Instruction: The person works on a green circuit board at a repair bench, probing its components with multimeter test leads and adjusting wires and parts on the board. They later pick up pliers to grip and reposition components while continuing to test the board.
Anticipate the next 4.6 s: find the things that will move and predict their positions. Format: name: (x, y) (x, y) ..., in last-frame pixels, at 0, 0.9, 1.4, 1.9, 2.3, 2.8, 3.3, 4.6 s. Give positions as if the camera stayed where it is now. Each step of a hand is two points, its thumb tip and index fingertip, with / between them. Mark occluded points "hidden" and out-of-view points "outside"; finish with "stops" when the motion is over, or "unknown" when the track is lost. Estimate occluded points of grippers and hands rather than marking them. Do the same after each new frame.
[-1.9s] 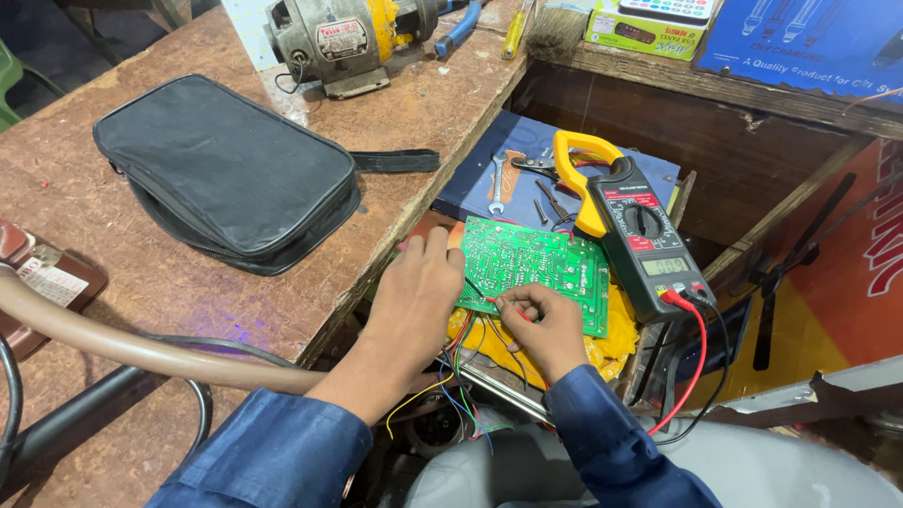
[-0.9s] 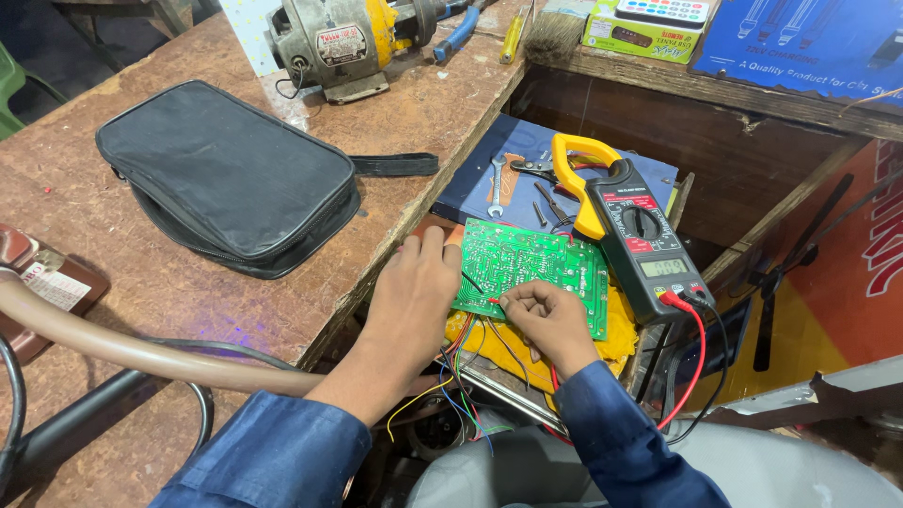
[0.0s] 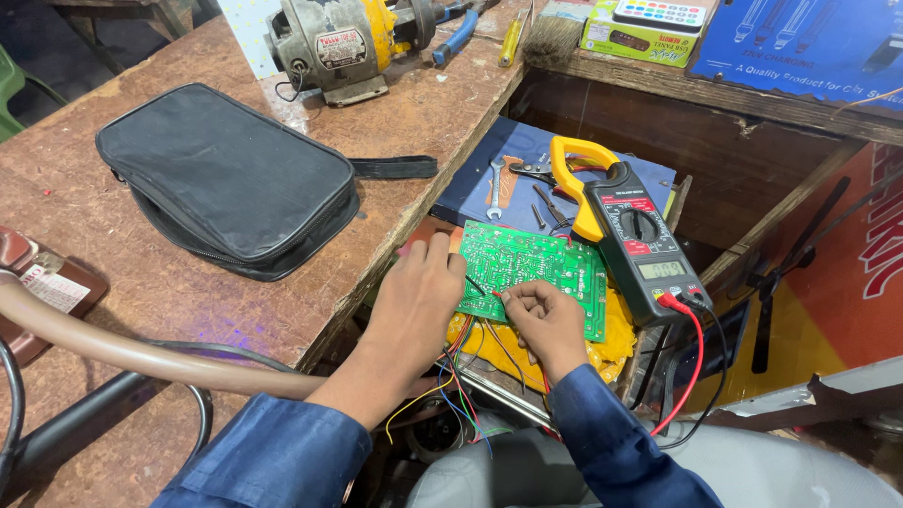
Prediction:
red multimeter test probe: (504, 298) (504, 300) (504, 298) (503, 300) (513, 296) (507, 301) (509, 304) (511, 328)
black multimeter test probe: (473, 284) (476, 284) (476, 283) (476, 266) (473, 264) (520, 289) (521, 297) (512, 322)
left hand: (433, 299)/(448, 271) (438, 299)/(451, 275) (436, 300)/(451, 273) (439, 294)/(451, 265) (456, 299)/(449, 280) (496, 358)/(503, 326) (499, 367)/(512, 348) (506, 297)/(497, 297)
right hand: (507, 299)/(507, 299) (504, 300)/(504, 301) (503, 300)/(505, 302) (504, 302)/(505, 304) (524, 297)/(514, 297) (519, 300)/(508, 307) (526, 304)/(507, 302) (513, 329)/(502, 323)

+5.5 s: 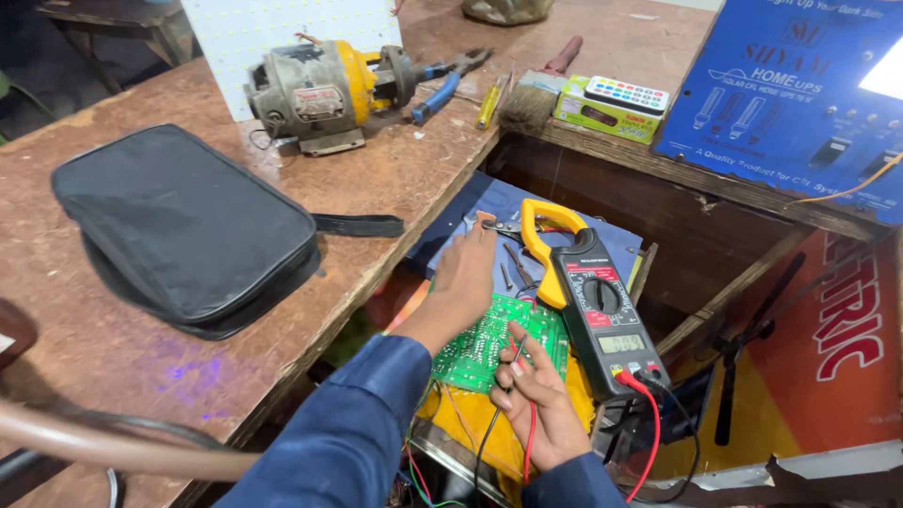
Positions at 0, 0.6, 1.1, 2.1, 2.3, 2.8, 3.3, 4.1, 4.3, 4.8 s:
red and yellow handled wire stripper pliers: (514, 230) (518, 247) (505, 222) (523, 354) (532, 359) (471, 346) (468, 350) (460, 342) (527, 365) (526, 368)
red multimeter test probe: (519, 360) (501, 362) (496, 352) (503, 406) (500, 419) hidden hidden hidden (492, 443) hidden
black multimeter test probe: (514, 361) (504, 373) (499, 365) (502, 367) (479, 406) hidden hidden hidden hidden hidden
left hand: (477, 270)/(487, 238) (483, 246)/(491, 231) (470, 220)/(469, 198) (461, 385)/(457, 334) (543, 312)/(527, 300) (591, 293)/(563, 281) (598, 291)/(575, 299) (589, 299)/(579, 295) (567, 303)/(590, 284) (580, 308)/(596, 289)
right hand: (516, 366)/(512, 322) (508, 379)/(494, 353) (504, 361)/(484, 343) (507, 343)/(500, 327) (504, 353)/(504, 340) (495, 351)/(494, 336) (494, 356)/(492, 339) (495, 378)/(492, 359) (490, 367)/(488, 353) (491, 369)/(486, 358)

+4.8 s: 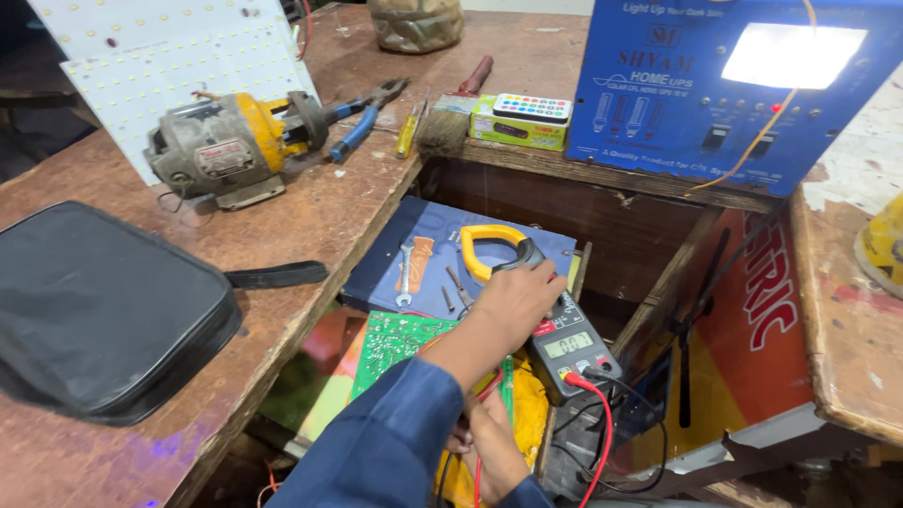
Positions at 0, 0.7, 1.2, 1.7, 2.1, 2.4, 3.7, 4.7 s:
red and yellow handled wire stripper pliers: (488, 384) (438, 349) (482, 401) (475, 399) (478, 399) (481, 397) (411, 393) (441, 358)
red multimeter test probe: hidden hidden hidden hidden hidden hidden (457, 426) (492, 442)
left hand: (541, 312)/(552, 291) (540, 319)/(570, 297) (546, 315)/(575, 295) (539, 311)/(573, 301) (547, 314)/(575, 311) (542, 319)/(573, 316) (550, 302)/(530, 298) (427, 377)/(401, 340)
right hand: (464, 388)/(459, 377) (454, 410)/(466, 377) (441, 421)/(448, 390) (437, 407)/(446, 380) (439, 410)/(447, 386) (444, 411)/(451, 386) (428, 406)/(433, 372) (463, 372)/(457, 345)

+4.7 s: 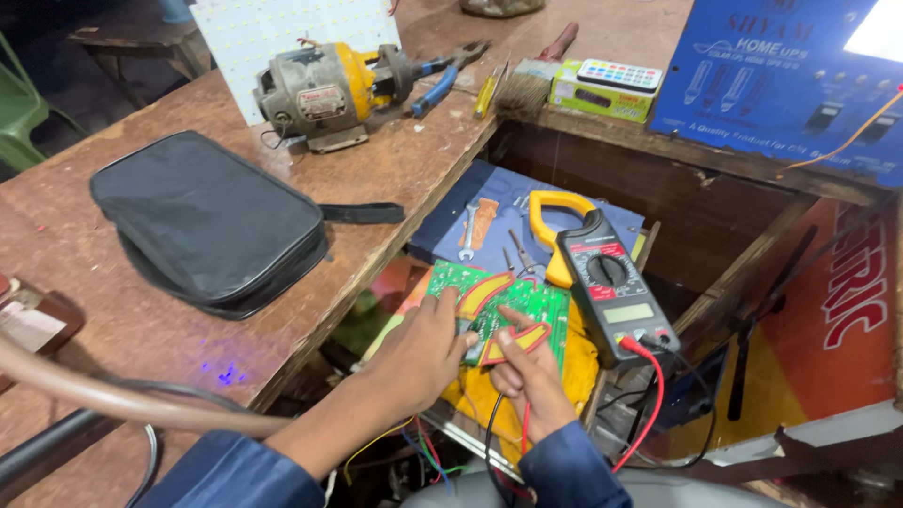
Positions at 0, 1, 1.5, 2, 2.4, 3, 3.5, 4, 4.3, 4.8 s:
red and yellow handled wire stripper pliers: (487, 322) (429, 286) (429, 303) (458, 288) (460, 265) (455, 329) (454, 331) (470, 321) (472, 311) (464, 285)
red multimeter test probe: (526, 409) (523, 402) (510, 343) (514, 387) (555, 381) (591, 373) (580, 378) (571, 394) (576, 389) (570, 411)
black multimeter test probe: (499, 398) (529, 326) (499, 333) (511, 335) (552, 332) (581, 330) (566, 335) (547, 336) (555, 339) (557, 339)
left hand: (472, 336)/(452, 299) (448, 259)/(425, 241) (440, 285)/(420, 265) (463, 298)/(457, 268) (461, 285)/(458, 242) (457, 362)/(485, 340) (434, 354)/(444, 332) (447, 352)/(454, 334) (434, 358)/(458, 307) (446, 343)/(476, 270)
right hand: (506, 339)/(502, 314) (523, 322)/(516, 317) (497, 332)/(486, 315) (508, 334)/(498, 316) (560, 331)/(546, 308) (588, 327)/(567, 313) (572, 330)/(549, 320) (553, 335)/(530, 326) (565, 333)/(539, 321) (558, 342)/(542, 339)

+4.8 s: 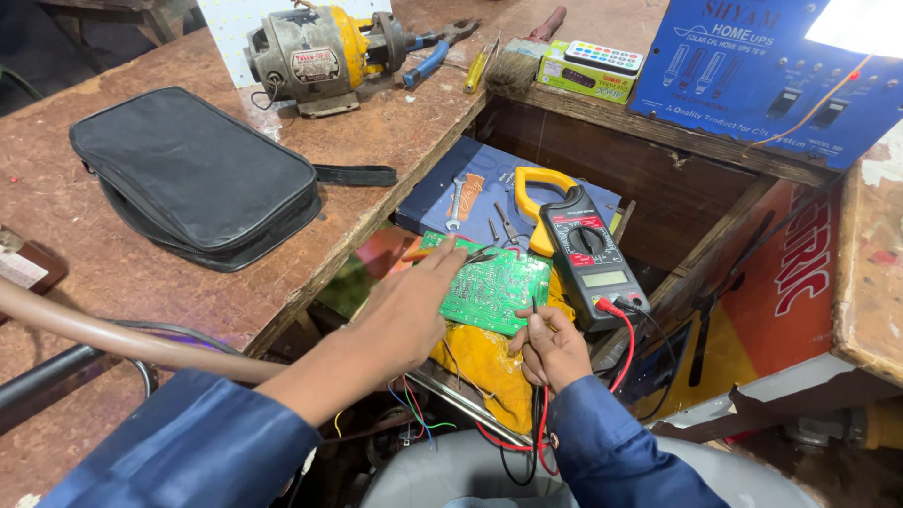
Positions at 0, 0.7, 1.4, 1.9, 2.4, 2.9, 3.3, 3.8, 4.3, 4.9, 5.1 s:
red and yellow handled wire stripper pliers: (449, 257) (470, 340) (471, 337) (469, 338) (480, 334) (478, 334) (479, 334) (477, 328) (468, 312) (460, 312) (460, 313)
black multimeter test probe: (535, 316) (521, 322) (524, 331) (525, 328) (531, 330) (532, 329) (531, 329) (541, 336) (548, 337) (537, 331) (537, 333)
left hand: (430, 312)/(461, 242) (474, 386)/(484, 326) (474, 384)/(489, 318) (471, 388)/(489, 329) (467, 375)/(492, 319) (468, 370)/(491, 317) (477, 358)/(496, 322) (471, 355)/(485, 307) (467, 337)/(492, 304) (461, 332)/(474, 306) (462, 332)/(475, 304)
right hand: (535, 318)/(520, 316) (526, 322)/(512, 336) (526, 329)/(514, 326) (528, 326)/(516, 319) (532, 325)/(518, 318) (536, 323)/(516, 324) (535, 324)/(515, 323) (541, 329)/(527, 325) (540, 329)/(530, 326) (531, 321)/(521, 320) (530, 323)/(520, 322)

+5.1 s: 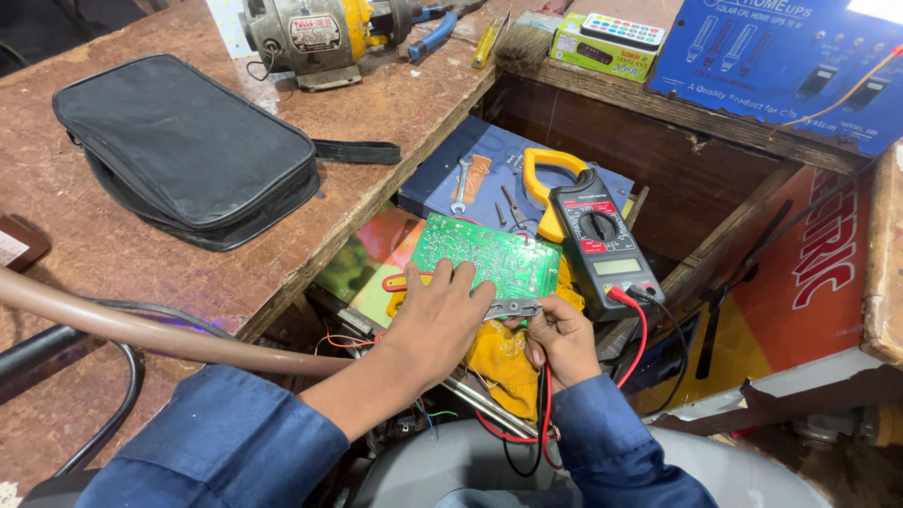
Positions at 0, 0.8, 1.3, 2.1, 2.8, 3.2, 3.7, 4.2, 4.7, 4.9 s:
red and yellow handled wire stripper pliers: (463, 301) (463, 300) (459, 304) (472, 273) (446, 276) (451, 280) (461, 262) stops
red multimeter test probe: (547, 370) (547, 373) (550, 370) (548, 377) (548, 381) (542, 381) (539, 353) (542, 359) (548, 377) (550, 379)
black multimeter test probe: (540, 322) (542, 321) (544, 318) (535, 320) (528, 310) (518, 309) (513, 308) (511, 320) stops
left hand: (465, 320)/(478, 291) (467, 314)/(478, 289) (446, 306)/(454, 271) (450, 303)/(530, 233) (420, 320)/(478, 238) (431, 314)/(475, 259) (488, 317)/(494, 286) (488, 315)/(507, 300) (482, 316)/(504, 301) (483, 317)/(500, 303)
right hand: (533, 312)/(523, 310) (533, 313)/(524, 310) (538, 311)/(526, 306) (526, 314)/(515, 309) (533, 307)/(525, 306) (525, 308)/(518, 310) (526, 309)/(511, 306) (524, 321)/(508, 316) stops

